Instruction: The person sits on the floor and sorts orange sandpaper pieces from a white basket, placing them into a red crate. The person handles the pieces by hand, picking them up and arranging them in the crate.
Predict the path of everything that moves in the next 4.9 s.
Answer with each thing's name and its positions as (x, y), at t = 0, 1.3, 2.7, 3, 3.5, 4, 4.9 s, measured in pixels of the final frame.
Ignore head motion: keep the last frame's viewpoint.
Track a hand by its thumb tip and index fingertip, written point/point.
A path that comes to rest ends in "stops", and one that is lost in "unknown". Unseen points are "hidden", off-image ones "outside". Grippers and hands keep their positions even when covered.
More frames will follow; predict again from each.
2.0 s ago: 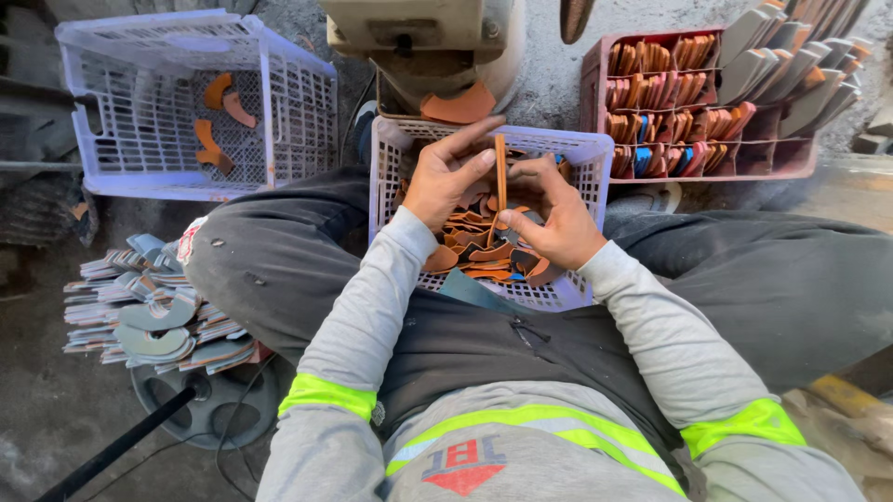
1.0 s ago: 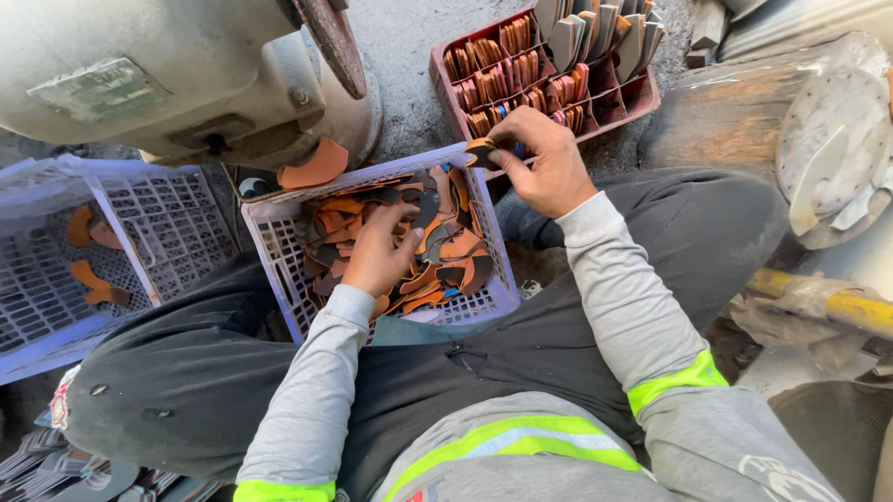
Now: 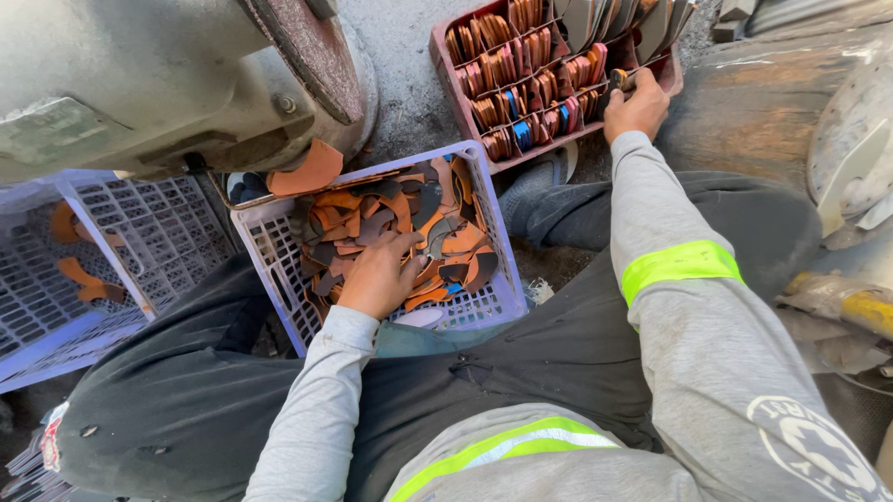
small stack of black and orange sandpaper pieces: (618, 81) (590, 99) (598, 103) stops
curved black sandpaper pieces with orange backing: hidden hidden (413, 216) (392, 250) (392, 245) (409, 193) (417, 172)
left hand: (424, 261)/(419, 239) (387, 249)/(377, 248) (403, 212)/(408, 183) (376, 252)/(372, 224) (382, 237)/(377, 207) (458, 240)/(449, 224) (340, 241)/(329, 208)
right hand: (612, 82)/(626, 77) (591, 101)/(608, 98) (443, 232)/(431, 197) (415, 271)/(411, 255) (417, 243)/(417, 236) (424, 212)/(425, 187) (429, 190)/(437, 168)

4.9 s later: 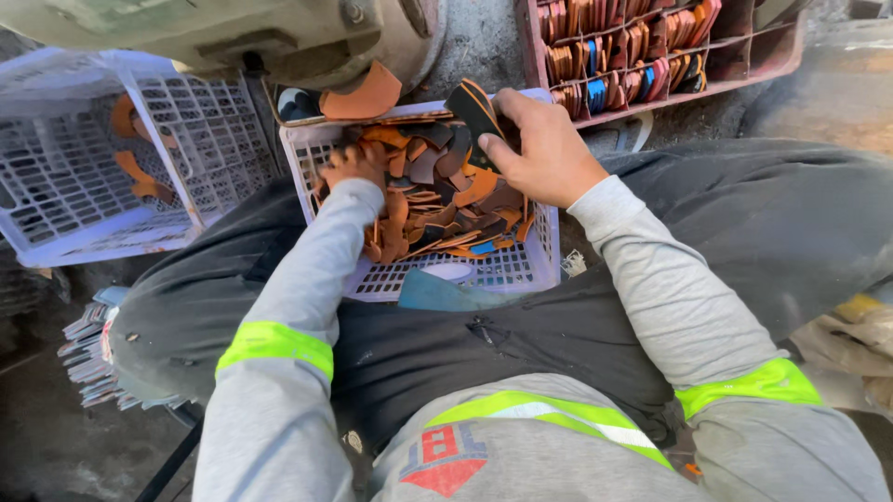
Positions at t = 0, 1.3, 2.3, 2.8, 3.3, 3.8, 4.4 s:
curved black sandpaper pieces with orange backing: (474, 119) (482, 113) (438, 190) (458, 178) (469, 131) (445, 152) (416, 155)
curved orange and black sandpaper piece: hidden hidden (395, 200) (441, 168) (442, 153) (442, 154) (413, 156)
left hand: (379, 181)/(373, 145) (542, 182)/(535, 167) (399, 219)/(403, 182) (449, 185)/(445, 168) (442, 175)/(431, 132) (435, 164)/(430, 123) (414, 167)/(412, 117)
right hand: (483, 141)/(496, 118) (497, 135)/(510, 119) (456, 203)/(464, 199) (473, 208)/(462, 181) (465, 150)/(468, 140) (450, 157)/(436, 160) (425, 181)/(420, 131)

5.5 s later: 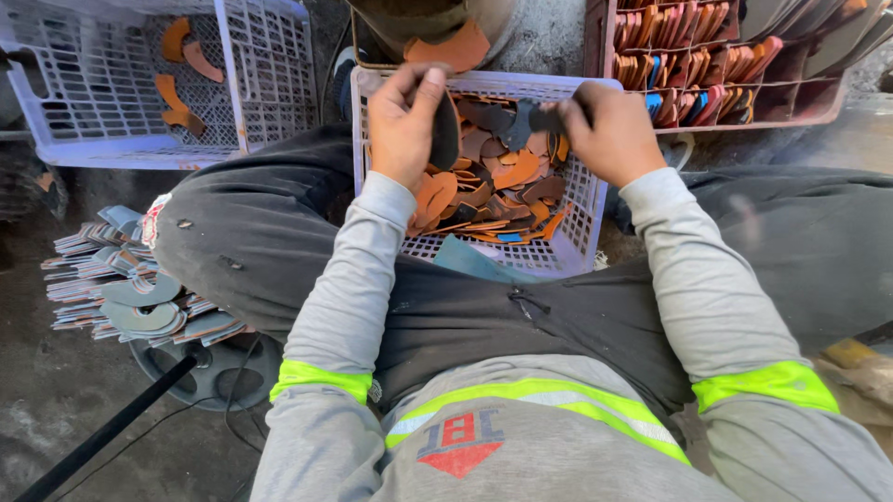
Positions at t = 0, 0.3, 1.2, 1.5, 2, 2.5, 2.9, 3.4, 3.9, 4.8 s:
curved black sandpaper pieces with orange backing: (445, 132) (439, 153) (439, 184) (439, 185) hidden hidden hidden hidden hidden hidden
pair of curved orange sandpaper pieces: hidden hidden hidden hidden hidden hidden hidden (513, 173) (493, 156) (490, 161)
left hand: (441, 77)/(453, 74) (448, 89)/(453, 94) (453, 134)/(451, 131) (450, 145)/(450, 142) (470, 193)/(473, 188) (488, 221)/(491, 219) (493, 174)/(490, 168) (501, 163)/(503, 170) (465, 147)/(468, 127) (476, 126)/(481, 105)
right hand: (563, 111)/(575, 115) (551, 183)/(551, 176) (516, 161)/(533, 149) (519, 153)/(537, 144) (535, 125)/(541, 121) (539, 175)/(547, 172) (548, 154)/(553, 141) (534, 162)/(527, 139) (517, 187)/(518, 159) (495, 201)/(507, 176)

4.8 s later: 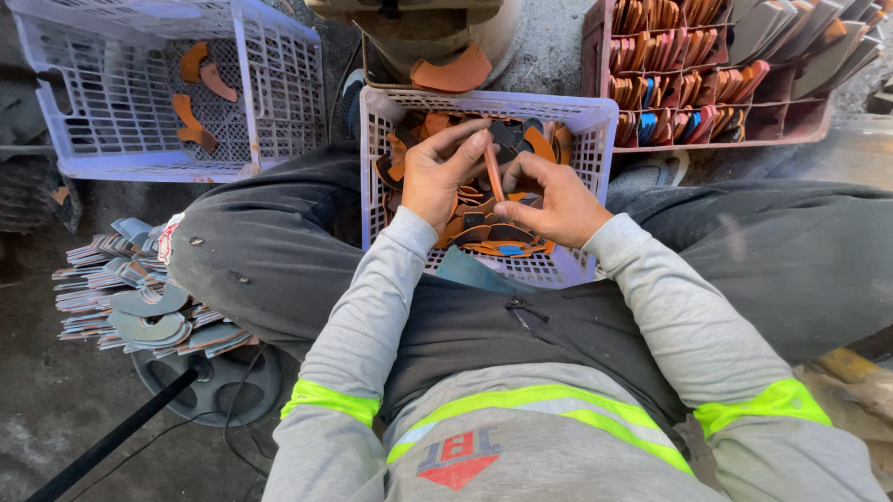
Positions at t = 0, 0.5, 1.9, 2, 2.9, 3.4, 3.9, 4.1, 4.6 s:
pair of curved orange sandpaper pieces: (494, 173) (551, 143) (559, 161) (559, 157) (561, 155) (560, 157) (505, 164) (505, 164) hidden
left hand: (481, 140)/(486, 121) (463, 146)/(459, 134) (434, 190)/(417, 194) (436, 205)/(406, 203) (449, 184)/(382, 182) (475, 228)/(474, 216) (490, 236)/(472, 223) (489, 236)/(473, 222) (501, 147)/(502, 144)
right hand: (500, 211)/(510, 188) (568, 176)/(582, 152) (572, 188)/(580, 163) (575, 183)/(586, 160) (577, 180)/(586, 157) (578, 179)/(587, 157) (534, 195)/(542, 169) (539, 185)/(546, 188) (529, 143)/(532, 133)

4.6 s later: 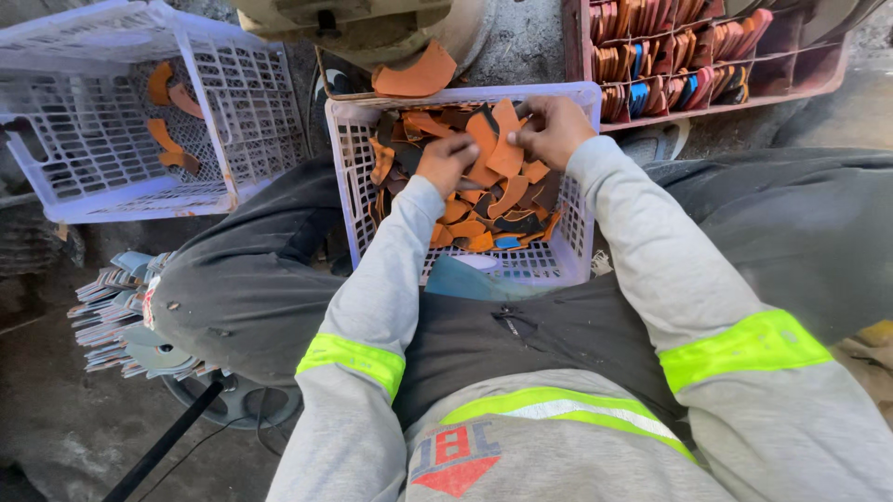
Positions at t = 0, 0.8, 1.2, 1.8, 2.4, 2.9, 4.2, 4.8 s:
curved orange sandpaper piece: (505, 139) (484, 175) (463, 160) (455, 151) (540, 78) (476, 127) (463, 150) (513, 132)
curved orange sandpaper piece: (480, 148) (479, 177) (459, 162) (452, 152) (471, 135) (473, 131) (460, 150) (510, 135)
left hand: (481, 143)/(483, 137) (450, 144)/(455, 119) (431, 131)/(445, 107) (418, 123)/(431, 98) (421, 117)/(427, 113) (436, 120)/(443, 101) (457, 127)/(454, 95) (480, 130)/(487, 111)
right hand: (509, 137)/(513, 122) (490, 208)/(486, 164) (483, 206)/(488, 176) (471, 209)/(481, 175) (565, 95)/(572, 95) (494, 152)/(489, 121) (473, 194)/(480, 152) (529, 122)/(540, 105)

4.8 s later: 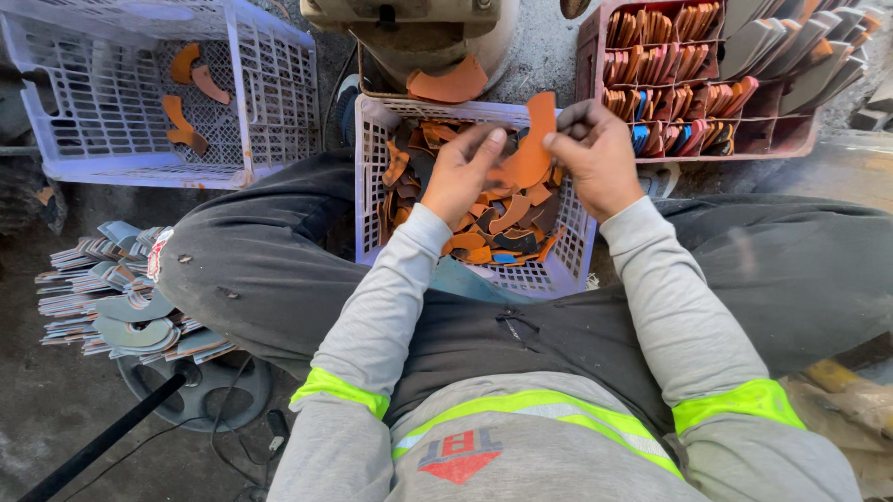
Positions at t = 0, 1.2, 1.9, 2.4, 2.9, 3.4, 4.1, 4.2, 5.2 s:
curved orange sandpaper piece: (532, 146) (838, 100) (761, 133) (754, 128) (740, 136) (730, 140) stops
curved orange sandpaper piece: (529, 149) (838, 100) (761, 133) (754, 128) (740, 136) (730, 140) stops
stack of large gray sandpaper pieces: (820, 81) (820, 81) (820, 81) (820, 81) (820, 81) (820, 81) (833, 74) (836, 74) (878, 62)
left hand: (503, 140)/(510, 125) (542, 225)/(542, 195) (538, 214)/(535, 190) (533, 210)/(527, 188) (532, 212)/(526, 189) (528, 213)/(521, 189) (510, 215)/(507, 191) (508, 216)/(505, 193) (504, 217)/(498, 195)
right hand: (548, 138)/(560, 126) (888, 69)/outside (773, 116)/(786, 118) (759, 124)/(774, 115) (739, 131)/(754, 123) (732, 133)/(743, 123) (783, 80)/(875, 66) (793, 76)/(876, 63) (833, 61)/outside

